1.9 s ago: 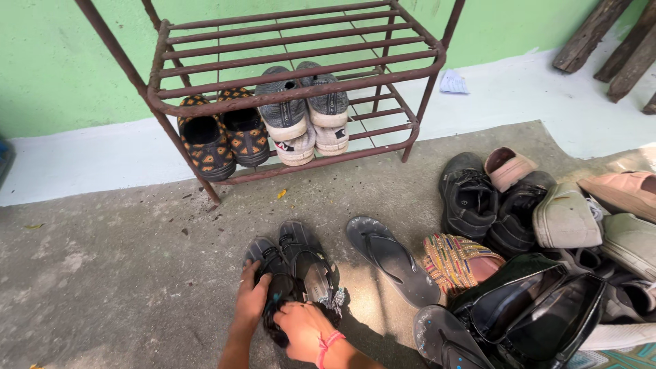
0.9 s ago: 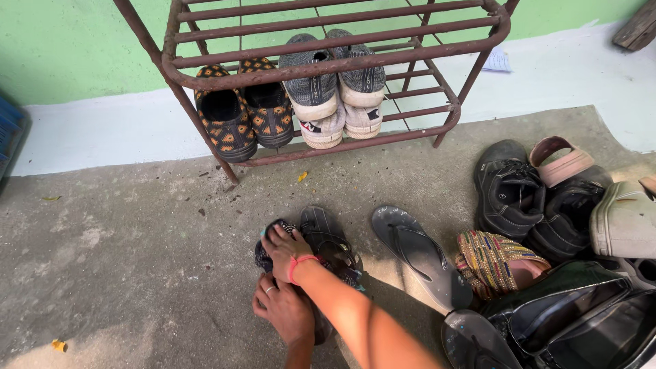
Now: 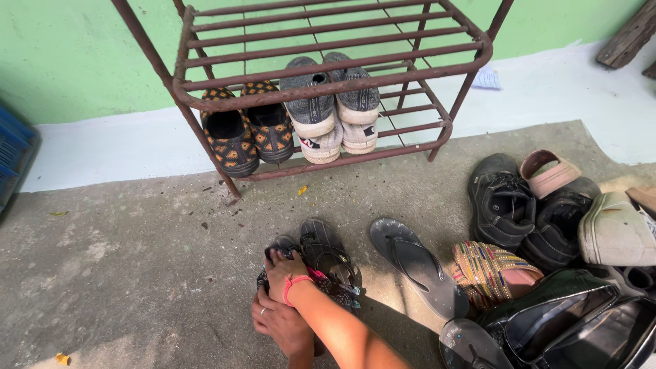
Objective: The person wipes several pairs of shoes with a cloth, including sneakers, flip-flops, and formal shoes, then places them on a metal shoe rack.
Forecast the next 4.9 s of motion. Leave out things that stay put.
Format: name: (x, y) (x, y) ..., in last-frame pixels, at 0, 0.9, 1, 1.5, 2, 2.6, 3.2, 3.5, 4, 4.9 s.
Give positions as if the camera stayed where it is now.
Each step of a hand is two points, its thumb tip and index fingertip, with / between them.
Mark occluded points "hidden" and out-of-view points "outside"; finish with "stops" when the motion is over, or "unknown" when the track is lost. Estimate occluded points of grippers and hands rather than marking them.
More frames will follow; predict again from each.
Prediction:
dark patterned cloth with pink patches: (289, 266) (289, 263) (288, 263) (286, 265) (300, 255) (309, 256) (296, 233) (293, 237) (323, 243) (336, 305)
black strapped sandal, left foot: (289, 282) (305, 300) (307, 299) (308, 297) (306, 300) (306, 297) (306, 294) (307, 294) (308, 291) (299, 273)
left hand: (305, 291)/(260, 287) (289, 295)/(283, 278) (289, 294)/(284, 280) (289, 296)/(284, 284) (291, 302)/(282, 278) (291, 301)/(282, 280) (289, 294)/(282, 277) (292, 296)/(280, 278) (306, 285)/(290, 275) (285, 269)/(290, 262)
right hand: (264, 287)/(268, 256) (299, 283)/(306, 281) (296, 272)/(301, 264) (293, 267)/(294, 258) (307, 267)/(297, 243) (302, 256)/(298, 240) (296, 249)/(292, 243) (295, 252)/(289, 250) (330, 229)/(327, 223) (294, 307)/(285, 284)

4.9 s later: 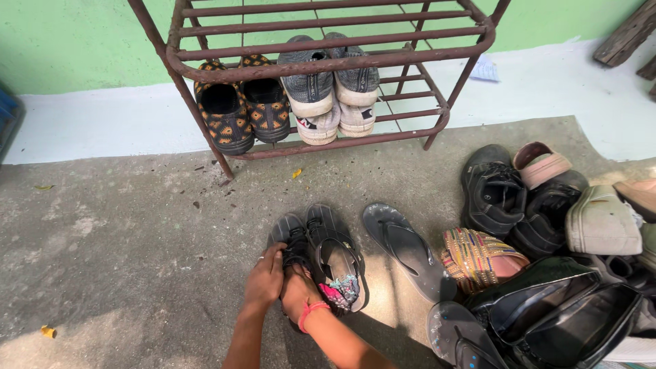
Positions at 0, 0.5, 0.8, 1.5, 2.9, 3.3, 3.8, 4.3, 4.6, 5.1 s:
dark patterned cloth with pink patches: (326, 289) (331, 299) (334, 295) (337, 273) (342, 285) (336, 281) (329, 306) (377, 318) (385, 312) (385, 312)
black strapped sandal, left foot: (291, 256) (291, 266) (291, 263) (291, 265) (291, 259) (291, 258) (293, 262) (300, 275) (294, 275) (279, 243)
black strapped sandal, right foot: (334, 256) (334, 256) (334, 256) (334, 256) (334, 254) (340, 256) (341, 266) (341, 269) (335, 266) (323, 244)
left hand: (277, 252)/(282, 245) (279, 259)/(280, 249) (279, 257)/(280, 247) (308, 276)/(292, 248) (313, 288)/(316, 251) (312, 282)/(318, 252) (306, 297)/(320, 254) (299, 281)/(276, 260) (295, 286)/(269, 295) (273, 265)/(260, 265)
right hand: (285, 290)/(276, 267) (291, 307)/(282, 294) (292, 305)/(285, 298) (331, 314)/(335, 296) (315, 272)/(316, 268) (315, 284)/(320, 276) (332, 318)/(337, 310) (381, 301)/(386, 278) (337, 301)/(356, 294) (329, 278)/(335, 269)

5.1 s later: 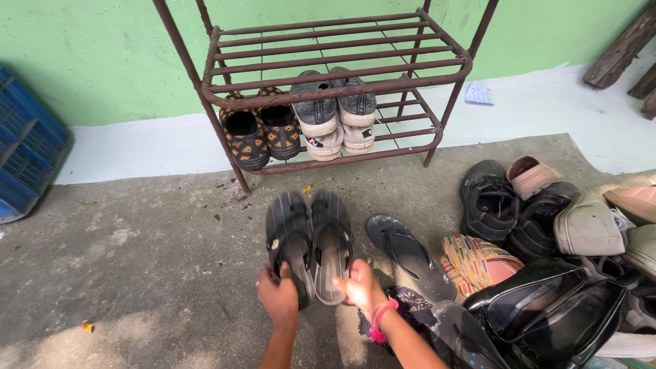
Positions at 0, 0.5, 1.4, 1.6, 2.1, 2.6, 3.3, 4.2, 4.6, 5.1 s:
black strapped sandal, left foot: (290, 246) (250, 175) (244, 132) (244, 124) (242, 117) (239, 109) (239, 104) (244, 113) stops
black strapped sandal, right foot: (330, 246) (300, 171) (283, 131) (282, 117) (278, 108) (277, 104) (275, 97) (279, 106) stops
left hand: (285, 265)/(273, 266) (246, 195)/(241, 202) (236, 135)/(229, 144) (235, 132)/(226, 139) (235, 124)/(224, 128) (250, 119)/(219, 119) (260, 134)/(239, 123) (309, 177)/(293, 156) (402, 223)/(401, 199) (457, 284)/(449, 257)
right hand: (336, 278)/(342, 270) (313, 205)/(320, 198) (290, 151)/(295, 149) (290, 125)/(302, 129) (283, 108)/(299, 105) (269, 128)/(292, 99) (274, 125)/(279, 115) (332, 183)/(328, 152) (405, 217)/(395, 205) (465, 262)/(461, 255)

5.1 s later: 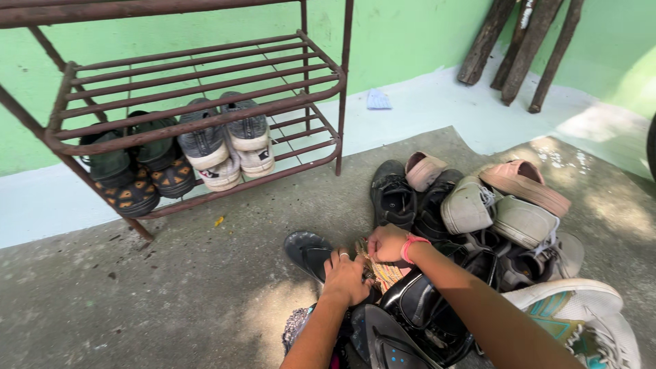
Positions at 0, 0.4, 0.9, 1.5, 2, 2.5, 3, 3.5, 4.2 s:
glossy black formal shoe, left foot: (415, 292) (415, 292) (424, 288) (428, 294) (428, 295) (424, 296) (422, 301) (380, 246) (244, 279)
glossy black formal shoe, right foot: (459, 313) (459, 313) (459, 313) (459, 313) (459, 313) (459, 313) (479, 336) (452, 245) (304, 283)
left hand: (370, 284)/(361, 259) (376, 290)/(366, 269) (410, 298)/(385, 269) (393, 312)/(388, 286) (384, 305)/(384, 285) (381, 306)/(380, 287) (376, 308)/(377, 286) (353, 256)/(346, 242) (232, 272)/(223, 263)
right hand: (376, 260)/(373, 254) (396, 262)/(396, 242) (457, 292)/(426, 255) (466, 302)/(433, 258) (455, 291)/(445, 257) (444, 281)/(468, 290) (480, 319)/(466, 309) (450, 231)/(443, 226) (293, 272)/(294, 270)

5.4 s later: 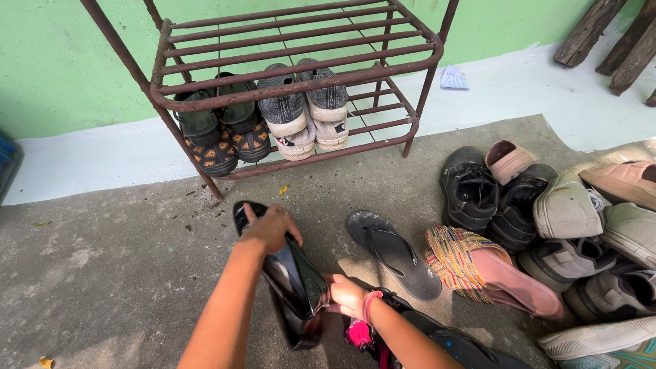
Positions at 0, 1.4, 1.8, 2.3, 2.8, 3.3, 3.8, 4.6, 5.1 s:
dark patterned cloth with pink patches: (371, 333) (360, 251) (324, 267) (319, 249) (313, 278) (299, 238) (297, 231) (297, 231) (310, 264)
glossy black formal shoe, left foot: (279, 261) (277, 286) stops
glossy black formal shoe, right foot: (305, 313) (317, 277) (317, 277) (317, 277) (317, 277) (324, 291) (323, 288) (325, 291) (321, 285)
left hand: (275, 243)/(302, 246) (308, 278)/(295, 274) (309, 279)/(289, 261) (306, 277)/(292, 268) (310, 278)/(292, 267) (309, 282)/(301, 266) (311, 283)/(300, 257) (311, 281)/(299, 259) (314, 285)/(297, 273)
right hand: (321, 291)/(315, 281) (370, 230)/(359, 224) (319, 286)/(314, 255) (324, 261)/(319, 235) (320, 284)/(327, 283) (309, 266)/(304, 239) (309, 251)/(302, 225) (306, 254)/(303, 227) (317, 259)/(322, 264)

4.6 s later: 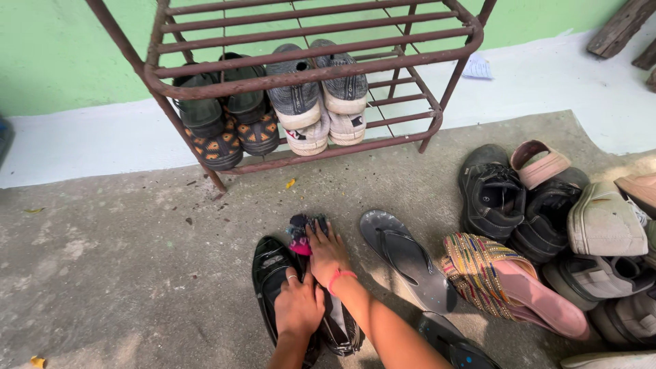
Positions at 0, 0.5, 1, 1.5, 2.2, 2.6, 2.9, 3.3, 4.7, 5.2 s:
dark patterned cloth with pink patches: (305, 235) (320, 273) (300, 252) (293, 259) (296, 259) (298, 234) (294, 252) (324, 283) (302, 230) (301, 240)
left hand: (319, 288)/(306, 264) (321, 293)/(302, 278) (321, 293)/(300, 281) (321, 288)/(300, 269) (320, 288)/(300, 270) (318, 286)/(304, 269) (319, 286)/(301, 279) (325, 288)/(299, 285) (336, 283)/(317, 258) (333, 290)/(319, 271)
right hand: (313, 256)/(309, 226) (326, 266)/(330, 270) (306, 261)/(302, 241) (303, 266)/(298, 251) (299, 269)/(297, 256) (301, 240)/(299, 229) (300, 259)/(295, 247) (311, 275)/(315, 264) (310, 231)/(296, 221) (306, 251)/(298, 242)

